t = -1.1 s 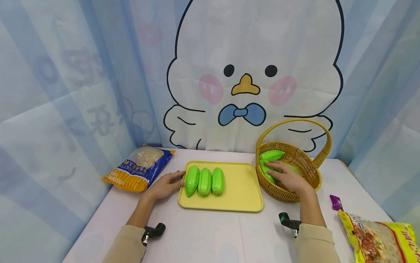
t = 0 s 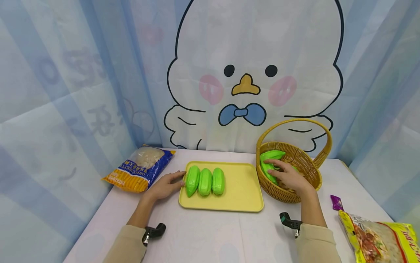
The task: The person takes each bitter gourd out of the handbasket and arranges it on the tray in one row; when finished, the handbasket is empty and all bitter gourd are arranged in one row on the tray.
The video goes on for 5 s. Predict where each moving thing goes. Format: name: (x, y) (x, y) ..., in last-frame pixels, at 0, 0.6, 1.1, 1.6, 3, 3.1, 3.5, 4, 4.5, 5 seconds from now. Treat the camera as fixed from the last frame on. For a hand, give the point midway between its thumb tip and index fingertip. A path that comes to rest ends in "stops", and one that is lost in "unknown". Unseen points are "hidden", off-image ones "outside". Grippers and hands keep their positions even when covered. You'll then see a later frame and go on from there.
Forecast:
green bitter gourd: (268, 170) (270, 162) (268, 162) (257, 162) (235, 176) (235, 178) (234, 181) (231, 182) stops
right hand: (265, 166) (271, 158) (270, 160) (259, 160) (233, 173) (232, 174) (230, 176) stops

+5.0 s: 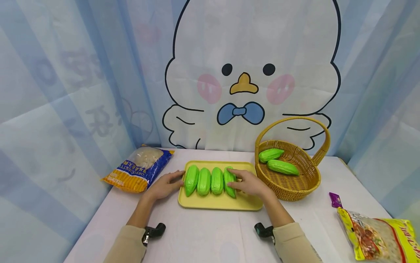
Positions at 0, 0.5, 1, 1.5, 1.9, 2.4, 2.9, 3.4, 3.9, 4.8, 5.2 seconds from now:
green bitter gourd: (283, 167) (283, 167) (283, 167) (283, 167) (283, 167) (280, 167) (279, 165) (278, 168) (279, 161) (280, 156) (268, 162)
right hand: (228, 175) (229, 174) (241, 160) (265, 153) (274, 152) (280, 155) (275, 160) (274, 165) (276, 159) (279, 145) (268, 151)

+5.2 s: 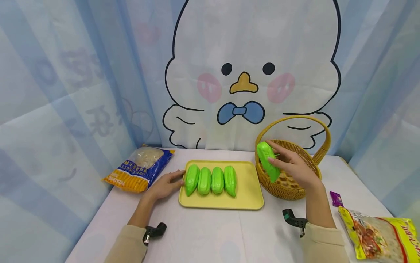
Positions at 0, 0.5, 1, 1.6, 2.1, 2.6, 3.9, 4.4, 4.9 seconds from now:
green bitter gourd: (268, 161) (254, 166) (247, 171) (243, 176) (243, 180) stops
right hand: (269, 151) (250, 155) (243, 159) (239, 163) (238, 166) (238, 168) (239, 170) (251, 161) (264, 154)

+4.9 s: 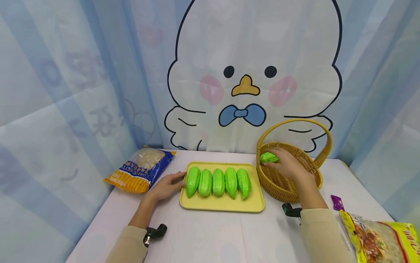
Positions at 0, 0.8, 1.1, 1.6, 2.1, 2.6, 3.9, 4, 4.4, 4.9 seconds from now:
green bitter gourd: (270, 157) (270, 157) (269, 158) (270, 162) (273, 161) (273, 162) (252, 170) (253, 171) (251, 175) (253, 176)
right hand: (266, 156) (268, 160) (268, 159) (269, 161) (270, 158) (272, 155) (249, 166) (249, 167) (248, 169) (248, 171)

